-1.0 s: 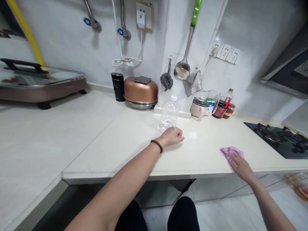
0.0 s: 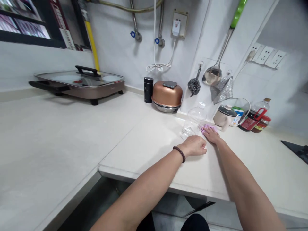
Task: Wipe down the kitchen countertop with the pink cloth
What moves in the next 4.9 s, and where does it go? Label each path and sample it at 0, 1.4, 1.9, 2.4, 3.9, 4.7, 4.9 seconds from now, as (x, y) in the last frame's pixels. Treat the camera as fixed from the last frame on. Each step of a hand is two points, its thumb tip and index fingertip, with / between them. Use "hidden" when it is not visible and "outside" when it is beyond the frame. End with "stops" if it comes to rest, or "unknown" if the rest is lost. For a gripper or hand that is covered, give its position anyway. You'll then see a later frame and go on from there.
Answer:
pink cloth: (209, 130) hidden (207, 130) (261, 160) (270, 179) (205, 130) (205, 135)
left hand: (202, 151)/(199, 150) (199, 124)/(192, 132) (196, 125)/(190, 132) (195, 125)/(189, 131) (195, 127)/(189, 132) stops

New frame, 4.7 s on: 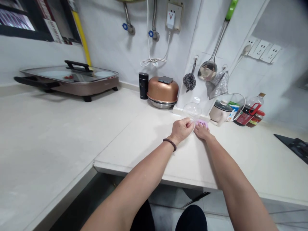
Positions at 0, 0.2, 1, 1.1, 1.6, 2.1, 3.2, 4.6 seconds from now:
pink cloth: (201, 125) (201, 130) (244, 150) (219, 142) (236, 154) (255, 166) (206, 139) (228, 153)
right hand: (197, 141)/(199, 136) (195, 144)/(197, 136) (238, 150)/(237, 147) (216, 147)/(214, 141) unknown

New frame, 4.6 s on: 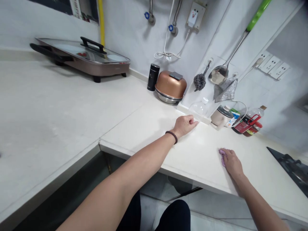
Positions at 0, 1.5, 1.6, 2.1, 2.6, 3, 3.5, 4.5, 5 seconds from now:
pink cloth: (223, 157) (223, 151) (218, 147) (200, 142) (204, 145) (206, 144) (203, 144) (210, 142) (206, 147)
left hand: (197, 123)/(190, 126) (197, 122)/(189, 124) (197, 123)/(190, 124) (194, 120)/(189, 123) (202, 130)/(195, 135) (200, 138)/(203, 132) (197, 138)/(201, 138) (200, 118)/(195, 118) (201, 127)/(198, 124)
right hand: (225, 155)/(221, 151) (223, 145)/(225, 148) (218, 144)/(220, 146) (200, 140)/(201, 140) (206, 136)/(202, 140) (209, 134)/(203, 138) (207, 135)/(203, 133) (230, 136)/(227, 137) (233, 137)/(230, 140)

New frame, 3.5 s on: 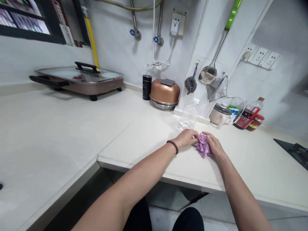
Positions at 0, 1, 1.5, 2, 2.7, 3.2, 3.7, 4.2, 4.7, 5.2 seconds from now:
pink cloth: (203, 145) (209, 142) (206, 148) (215, 148) (198, 144) (200, 144) (210, 146) (211, 144) (218, 151) (228, 150)
left hand: (197, 140)/(200, 139) (194, 119)/(190, 120) (197, 129)/(193, 126) (205, 149)/(203, 139) (201, 128)/(201, 123) (201, 133)/(202, 123) (201, 126)/(196, 124) (199, 126)/(188, 114) (199, 133)/(195, 115) (204, 129)/(207, 128)
right hand: (206, 136)/(202, 133) (230, 132)/(228, 134) (234, 133)/(231, 136) (224, 115)/(221, 117) (214, 149)/(214, 162) (220, 140)/(217, 131) (241, 139)/(242, 132) (245, 142)/(244, 135) (250, 149)/(249, 139) (270, 148)/(266, 150)

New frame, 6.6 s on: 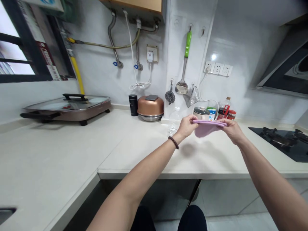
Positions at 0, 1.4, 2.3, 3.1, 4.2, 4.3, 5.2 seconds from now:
pink cloth: (208, 127) (216, 143) (212, 147) (213, 130) (193, 153) (200, 152) (216, 144)
left hand: (199, 125)/(198, 123) (186, 136)/(185, 127) (191, 143)/(193, 136) (190, 146)/(191, 141) (188, 134)/(187, 140) (188, 134)/(187, 141) (183, 126)/(183, 128)
right hand: (214, 126)/(214, 125) (209, 143)/(207, 141) (211, 150)/(208, 145) (209, 128)/(209, 127) (188, 155)/(185, 150) (196, 155)/(192, 150) (213, 143)/(213, 140)

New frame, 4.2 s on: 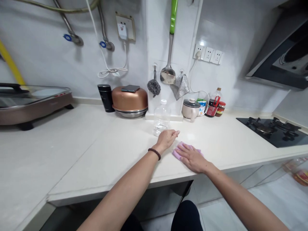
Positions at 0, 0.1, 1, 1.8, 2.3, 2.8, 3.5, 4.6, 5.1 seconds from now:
pink cloth: (185, 151) (192, 150) (208, 138) (168, 154) (180, 126) (187, 129) (198, 133) (167, 147) (178, 125)
clear plastic bottle with white cap: (162, 118) (162, 118) (162, 118) (161, 116) (147, 110) (148, 111) (169, 130) (148, 112) (143, 109)
left hand: (178, 131)/(177, 138) (179, 131)/(177, 138) (172, 123)/(173, 124) (168, 125)/(155, 114) (157, 119)/(139, 109) (156, 121)/(140, 108) (164, 132)/(173, 120) (157, 121)/(141, 110) (156, 117)/(135, 108)
right hand: (180, 156)/(175, 149) (188, 154)/(184, 148) (205, 138)/(204, 134) (165, 158)/(162, 153) (175, 124)/(177, 123) unknown

